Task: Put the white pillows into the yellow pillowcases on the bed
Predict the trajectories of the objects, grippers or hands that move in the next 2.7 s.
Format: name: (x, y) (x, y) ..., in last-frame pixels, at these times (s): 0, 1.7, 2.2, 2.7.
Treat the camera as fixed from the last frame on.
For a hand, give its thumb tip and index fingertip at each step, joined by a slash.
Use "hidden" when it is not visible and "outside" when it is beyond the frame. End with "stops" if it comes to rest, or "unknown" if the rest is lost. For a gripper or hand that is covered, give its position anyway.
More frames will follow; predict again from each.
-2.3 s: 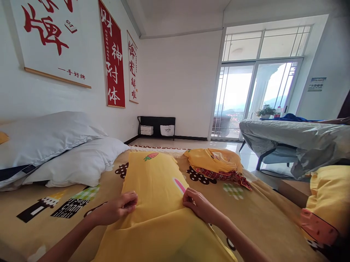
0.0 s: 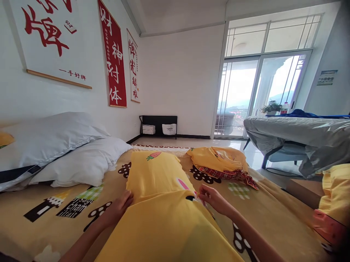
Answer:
pillow in yellow cartoon-print pillowcase: (160, 202) (157, 193) (127, 199) (204, 205)
right hand: (196, 194)/(202, 198) (180, 179)/(178, 179) (107, 147)/(125, 159) (157, 153)/(164, 158)

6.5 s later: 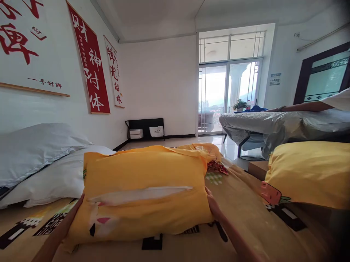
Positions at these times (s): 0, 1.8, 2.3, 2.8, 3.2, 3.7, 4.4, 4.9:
pillow in yellow cartoon-print pillowcase: (147, 191) (160, 181) (160, 201) (160, 207) (155, 206) (151, 196) (155, 210) (151, 215)

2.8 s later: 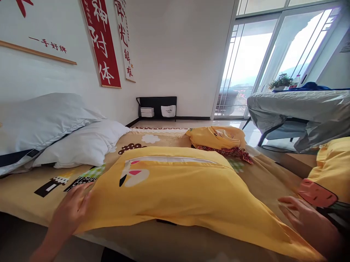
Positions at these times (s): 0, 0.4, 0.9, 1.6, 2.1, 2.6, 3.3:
pillow in yellow cartoon-print pillowcase: (175, 186) (170, 184) (167, 175) (171, 189) (168, 193) (166, 200) (169, 180)
left hand: (92, 192)/(94, 183) (136, 169)/(130, 172) (131, 145)/(126, 153) (128, 164)/(123, 172) (98, 195)/(101, 199) unknown
right hand: (271, 203)/(274, 207) (206, 170)/(212, 172) (209, 158)/(217, 165) (211, 177)/(218, 186) (229, 202)/(225, 196) (217, 188)/(208, 183) (215, 147)/(207, 148)

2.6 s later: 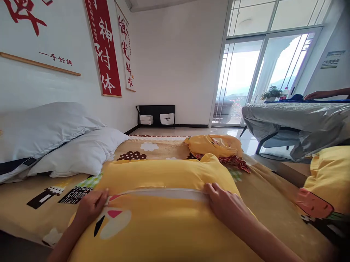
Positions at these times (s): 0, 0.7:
pillow in yellow cartoon-print pillowcase: (164, 211) (167, 190)
right hand: (215, 198)/(207, 193) (211, 156)/(204, 157)

